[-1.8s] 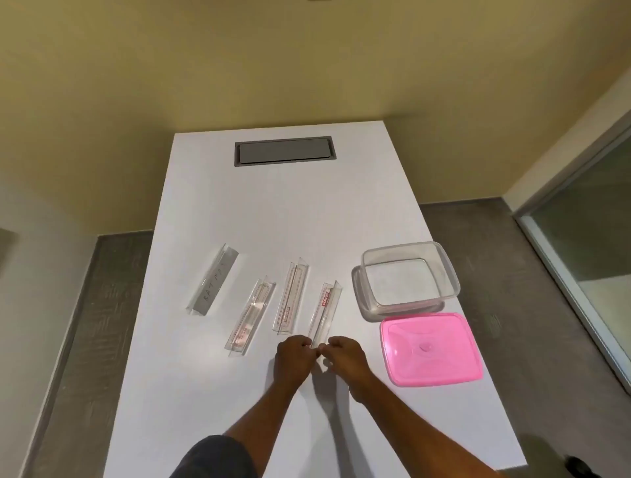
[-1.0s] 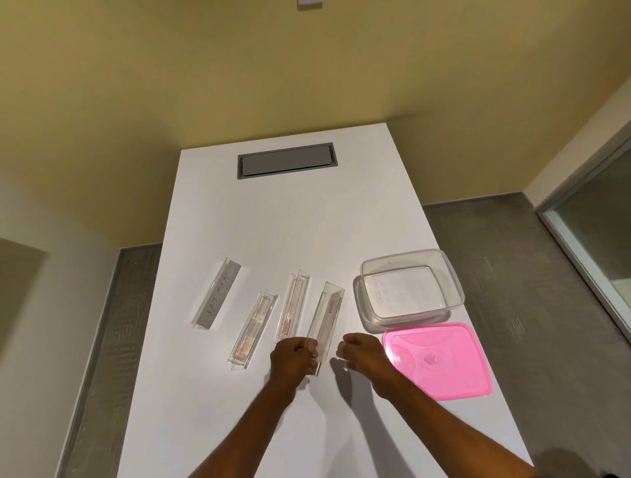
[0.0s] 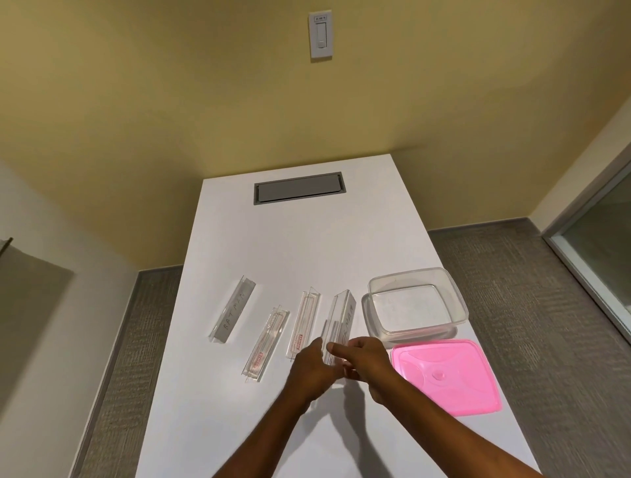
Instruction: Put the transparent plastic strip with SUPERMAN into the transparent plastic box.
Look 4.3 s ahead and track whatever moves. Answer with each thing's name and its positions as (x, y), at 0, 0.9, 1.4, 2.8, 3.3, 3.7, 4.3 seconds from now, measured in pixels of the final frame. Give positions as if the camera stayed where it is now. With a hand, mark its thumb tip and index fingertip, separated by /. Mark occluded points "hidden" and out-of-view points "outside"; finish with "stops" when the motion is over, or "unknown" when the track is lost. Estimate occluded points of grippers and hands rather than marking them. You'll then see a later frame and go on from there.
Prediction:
transparent strip labeled SUPERMAN: (338, 326) (363, 326) (402, 308) (407, 300) stops
left hand: (349, 362)/(327, 338) (329, 344)/(353, 331) (377, 331)/(373, 301) (377, 307)/(382, 306) (390, 304)/(391, 303) (412, 316)/(405, 317) (371, 305)/(377, 304)
right hand: (330, 348)/(343, 357) (404, 325)/(386, 285) (443, 317)/(428, 290) (438, 294)/(428, 283) (447, 299)/(433, 288) (439, 311)/(433, 307) (400, 304)/(399, 299)

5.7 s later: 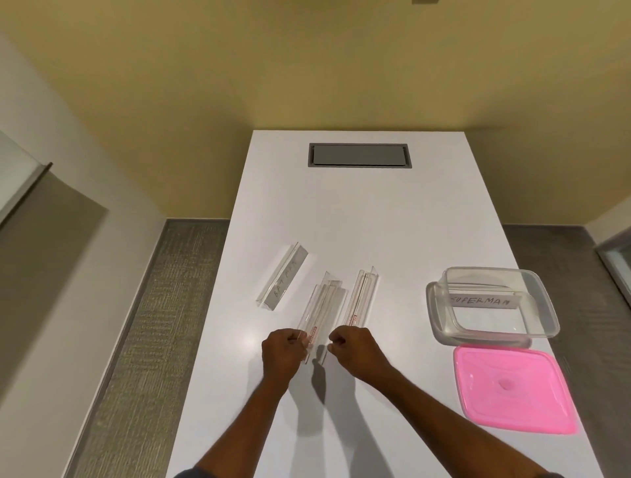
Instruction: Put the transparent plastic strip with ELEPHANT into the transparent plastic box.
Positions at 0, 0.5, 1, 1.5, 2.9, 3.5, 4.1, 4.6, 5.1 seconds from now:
transparent strip labeled ELEPHANT: (319, 315) (318, 295) (323, 286) (350, 296) (495, 319) (501, 309) (492, 316) (487, 322) (487, 322)
left hand: (301, 343)/(308, 343) (307, 336)/(312, 329) (338, 337)/(325, 311) (325, 323)/(335, 307) (462, 334)/(467, 308) (478, 319)/(481, 293) (472, 309)/(469, 307) (475, 308)/(468, 307) (478, 304)/(478, 292)
right hand: (331, 344)/(332, 342) (319, 319)/(326, 319) (321, 321)/(333, 306) (373, 291)/(379, 279) (539, 332)/(533, 301) (543, 318)/(536, 308) (523, 321)/(518, 306) (519, 318)/(507, 303) (514, 311)/(512, 299)

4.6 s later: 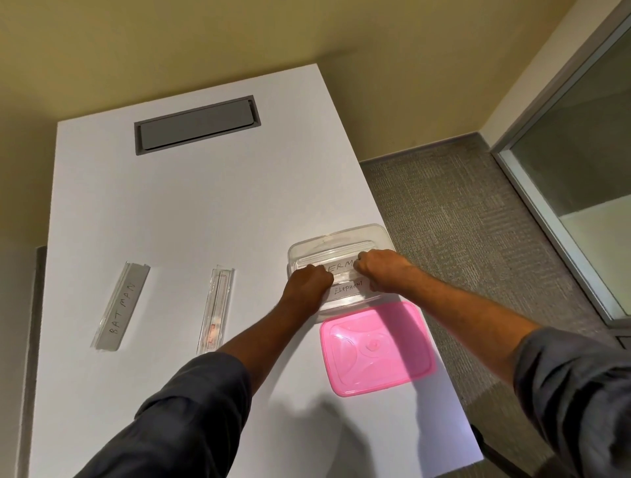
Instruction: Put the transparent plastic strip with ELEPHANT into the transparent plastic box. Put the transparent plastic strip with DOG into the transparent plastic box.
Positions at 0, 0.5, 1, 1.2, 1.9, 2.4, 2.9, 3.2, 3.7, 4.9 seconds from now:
transparent strip labeled DOG: (216, 309) (216, 309) (216, 309) (218, 303) (213, 312) (202, 306) (207, 306) (222, 308) (248, 313) (341, 270)
left hand: (324, 284)/(322, 282) (321, 281)/(323, 266) (224, 324)/(219, 314) (208, 342)/(200, 335) (183, 353)/(188, 351) (181, 359)/(189, 354) (200, 347)/(201, 357) (207, 352)/(211, 353) (207, 352)/(221, 339) (302, 278)/(309, 268)
right hand: (375, 277)/(363, 263) (364, 274)/(362, 260) (262, 309)/(265, 306) (231, 338)/(236, 334) (205, 356)/(214, 359) (186, 358)/(202, 348) (188, 374)/(222, 343) (209, 380)/(226, 347) (295, 312)/(296, 280) (374, 267)/(367, 254)

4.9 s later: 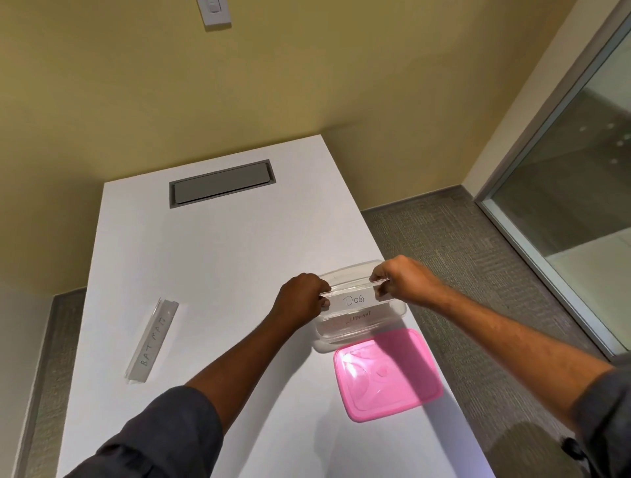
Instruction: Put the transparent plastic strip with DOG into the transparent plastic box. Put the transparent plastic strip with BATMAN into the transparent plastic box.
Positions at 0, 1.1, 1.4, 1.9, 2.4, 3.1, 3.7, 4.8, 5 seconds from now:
transparent strip labeled DOG: (353, 299) (358, 318) stops
transparent strip labeled BATMAN: (153, 341) (153, 341) (153, 341) (153, 341) (155, 335) (162, 337) (181, 345) (304, 303) (325, 296)
left hand: (321, 303)/(326, 296) (333, 316)/(333, 309) (338, 294)/(337, 291) (239, 317)/(242, 316) (127, 378)/(125, 372) (123, 376)/(120, 371) (133, 387)/(132, 378) (257, 316)/(262, 306) (283, 303)/(289, 292)
right hand: (381, 293)/(375, 283) (381, 305)/(376, 301) (369, 296)/(368, 290) (273, 304)/(274, 308) (174, 369)/(179, 372) (169, 372)/(174, 375) (199, 352)/(201, 352) (339, 294)/(331, 275) (356, 299)/(344, 271)

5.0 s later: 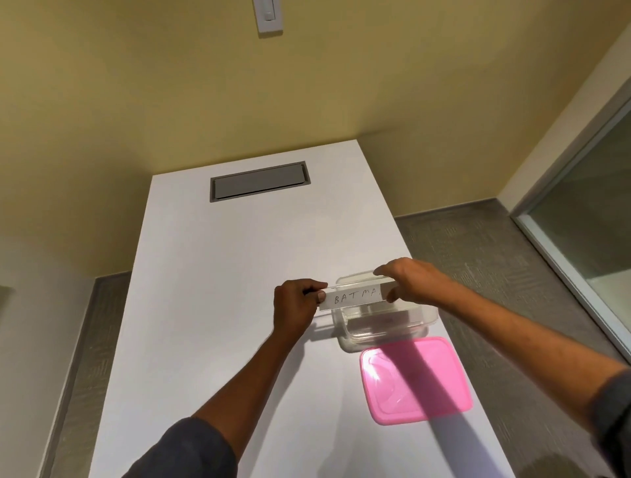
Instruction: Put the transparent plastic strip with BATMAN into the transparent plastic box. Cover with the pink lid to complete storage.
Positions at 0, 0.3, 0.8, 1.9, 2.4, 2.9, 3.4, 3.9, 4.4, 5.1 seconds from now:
transparent strip labeled BATMAN: (357, 295) (374, 292) (377, 293) (381, 296) (381, 296) (381, 296) (381, 296) (381, 296) hidden hidden
pink plastic lid: (414, 379) (414, 379) (414, 379) (414, 379) (414, 379) (421, 384) (441, 371) (430, 335) (388, 298) (386, 299)
left hand: (318, 297)/(324, 287) (340, 289)/(345, 282) (343, 296)/(346, 292) (346, 286)/(343, 279) (355, 379)/(358, 382) (379, 403)/(385, 408) (374, 373)/(389, 393) (374, 359)/(371, 354) (346, 318)/(345, 312) (344, 318)/(339, 306)
right hand: (389, 300)/(378, 271) (406, 296)/(394, 271) (408, 291)/(405, 279) (412, 285)/(406, 277) (461, 357)/(474, 365) (477, 389)/(474, 392) (508, 368)/(506, 357) (500, 325)/(493, 306) (437, 294)/(435, 278) (435, 295)/(431, 285)

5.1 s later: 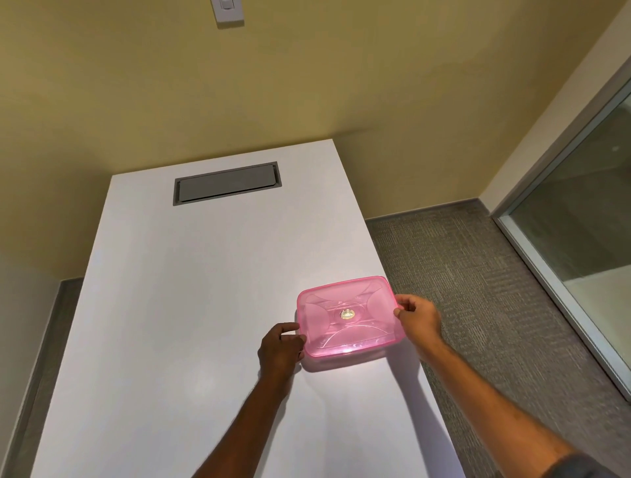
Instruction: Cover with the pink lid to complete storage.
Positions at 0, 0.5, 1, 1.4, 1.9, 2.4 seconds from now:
left hand: (300, 339)/(297, 325) (326, 307)/(310, 285) (328, 312)/(309, 289) (328, 312)/(310, 289) (329, 311)/(310, 288) (333, 317)/(321, 291)
right hand: (399, 312)/(396, 300) (399, 311)/(397, 324) (399, 324)/(397, 328) (390, 316)/(396, 306) (355, 309)/(369, 277) (352, 311)/(359, 279)

